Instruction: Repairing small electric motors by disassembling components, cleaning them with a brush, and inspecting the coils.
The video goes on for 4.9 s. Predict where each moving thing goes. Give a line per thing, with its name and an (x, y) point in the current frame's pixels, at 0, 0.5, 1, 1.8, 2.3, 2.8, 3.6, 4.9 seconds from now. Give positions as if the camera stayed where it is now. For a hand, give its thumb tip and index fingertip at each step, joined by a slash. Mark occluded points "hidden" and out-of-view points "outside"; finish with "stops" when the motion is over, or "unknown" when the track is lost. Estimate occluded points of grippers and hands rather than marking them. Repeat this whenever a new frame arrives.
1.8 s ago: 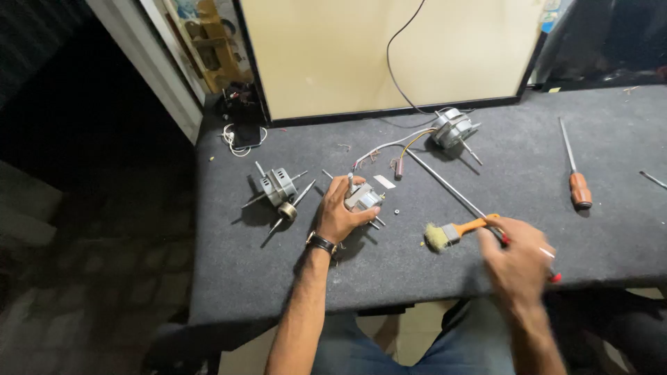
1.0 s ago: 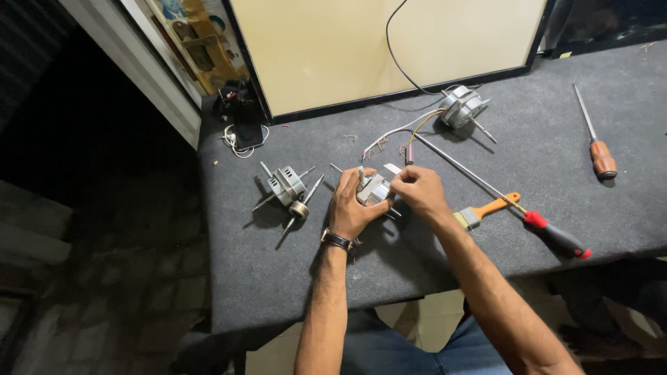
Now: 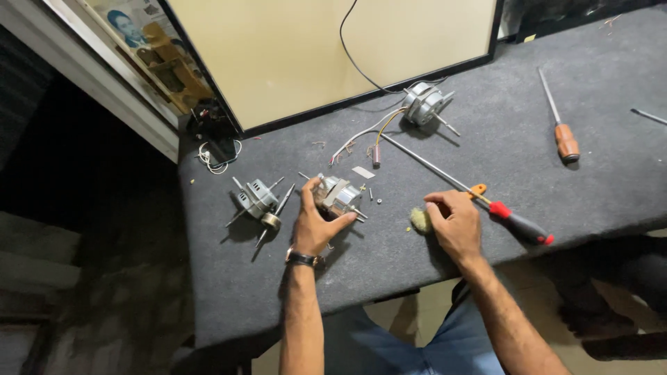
long screwdriver with red and black handle: (467, 190) (467, 190) (467, 190) (480, 190) (464, 241) (436, 273) (407, 286) (410, 276)
silver fan motor with rotor shaft: (337, 197) (320, 200) (322, 203) (312, 208) (321, 202) (311, 209) stops
left hand: (356, 219)/(318, 179) (334, 207)/(311, 177) (335, 214)/(299, 183) (331, 212)/(303, 202) (332, 207)/(312, 190) (317, 201)/(304, 192) (279, 208)/(299, 186) (281, 206)/(302, 188)
right hand: (429, 205)/(426, 199) (430, 205)/(426, 201) (433, 203)/(429, 200) (522, 236)/(524, 224) (504, 296)/(502, 276) (519, 350)/(493, 308) (465, 349)/(452, 309) (474, 342)/(458, 289)

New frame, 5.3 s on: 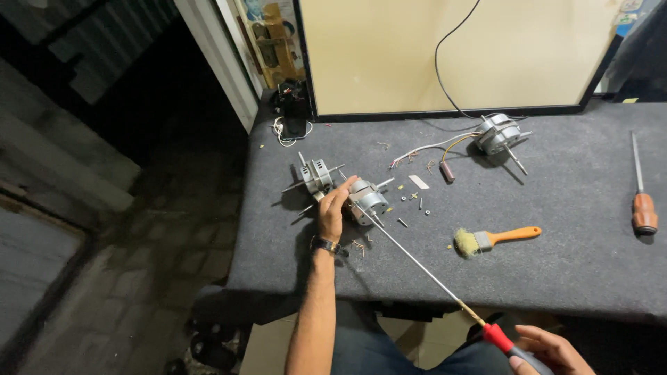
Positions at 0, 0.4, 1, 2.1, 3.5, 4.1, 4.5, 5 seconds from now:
long screwdriver with red and black handle: (453, 297) (460, 292) (439, 300) hidden (328, 289) (410, 269) (452, 297) (456, 307)
silver fan motor with rotor shaft: (365, 199) (365, 201) (363, 202) (363, 202) (213, 219) (320, 172) (363, 191) (364, 199)
left hand: (345, 191)/(355, 180) (347, 194)/(356, 181) (343, 193)/(352, 181) (341, 193)/(351, 185) (184, 226)/(182, 226) (292, 177)/(296, 175) (342, 188)/(345, 188) (344, 198)/(347, 200)
right hand: (512, 362)/(518, 328) (550, 360)/(550, 329) outside/(500, 356) unknown

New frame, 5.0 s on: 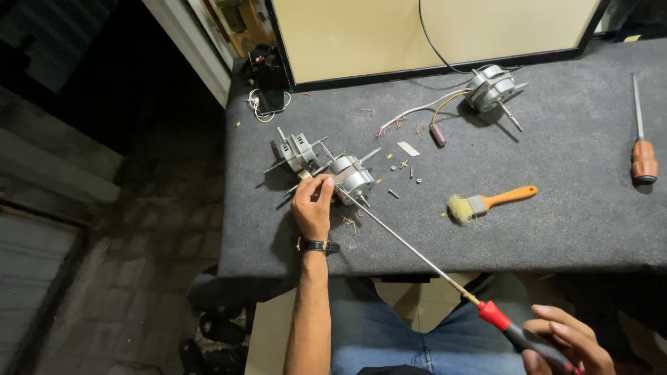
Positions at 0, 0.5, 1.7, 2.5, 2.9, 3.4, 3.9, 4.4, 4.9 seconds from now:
right hand: (527, 353)/(558, 324) (533, 357)/(545, 323) (537, 343)/(549, 312) (547, 339)/(528, 311) (532, 353)/(546, 309) (531, 350)/(573, 319) (532, 350)/(561, 303) (545, 344)/(564, 295) (554, 351)/(573, 298)

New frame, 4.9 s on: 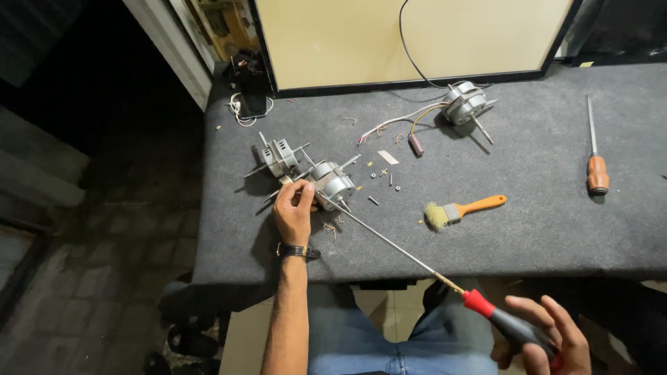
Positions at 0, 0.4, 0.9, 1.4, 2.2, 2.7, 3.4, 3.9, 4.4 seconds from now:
long screwdriver with red and black handle: (439, 277) (442, 275) (442, 273) (441, 272) (445, 268) (480, 277) (474, 226) stops
small metal screw: hidden hidden hidden hidden hidden hidden hidden (371, 201) (387, 193)
left hand: (309, 185)/(312, 186) (309, 185)/(312, 186) (308, 185)/(310, 186) (307, 185)/(311, 186) (305, 187)/(311, 180) (308, 187)/(311, 183) (320, 194)/(318, 209) (376, 204)/(373, 212) (335, 214)/(289, 180)
right hand: (524, 351)/(541, 300) (521, 339)/(558, 286) (525, 326)/(550, 289) (536, 329)/(561, 285) (542, 314)/(554, 283) (592, 326)/(589, 297) (535, 280)/(527, 273) stops

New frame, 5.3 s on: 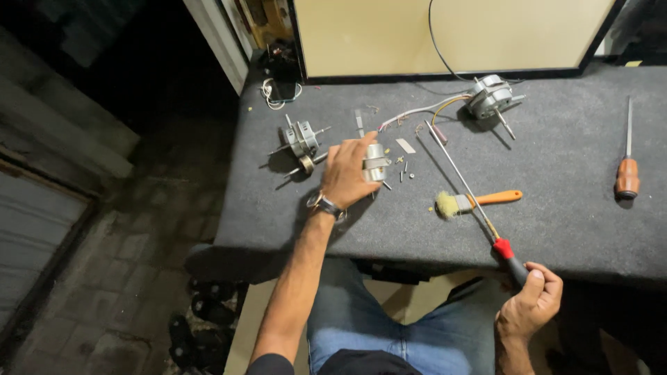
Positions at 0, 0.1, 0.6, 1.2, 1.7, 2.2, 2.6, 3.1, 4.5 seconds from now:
long screwdriver with red and black handle: (485, 216) (486, 218) (486, 220) (493, 206) (489, 187) stops
silver motor end cover: hidden hidden hidden hidden hidden (391, 165) (392, 167) (397, 172) (451, 173)
left hand: (382, 181)/(375, 135) (385, 182)/(384, 140) (377, 172)/(363, 143) (373, 175)/(371, 158) (354, 161)/(367, 158) (370, 152)/(366, 142) (367, 147)/(366, 142) (365, 146)/(363, 142) (343, 145)/(363, 145)
right hand: (539, 276)/(530, 269) (540, 277)/(530, 269) (539, 276)/(529, 269) (540, 249)/(545, 247) (390, 186)/(416, 168) (366, 178)/(402, 155) (369, 176)/(403, 153) (374, 176)/(408, 160) (365, 180)/(395, 155)

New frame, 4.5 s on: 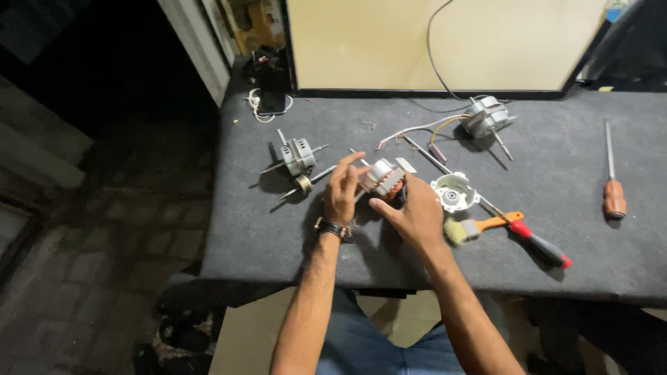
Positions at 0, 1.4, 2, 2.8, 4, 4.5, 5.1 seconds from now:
silver fan motor with rotor shaft: (377, 173) (364, 166) stops
stator with copper coils: (391, 183) (406, 184) (418, 202) (420, 207) (376, 204) stops
left hand: (352, 166)/(371, 166) (359, 170)/(334, 154) (366, 170)/(334, 154) (408, 223)/(380, 195) (397, 222)/(369, 186) stops
right hand: (374, 203)/(404, 176) (394, 202)/(420, 174) (405, 221)/(432, 193) (402, 230)/(433, 191) (418, 171)/(414, 168) (411, 170)/(418, 168) (404, 165)/(408, 162)

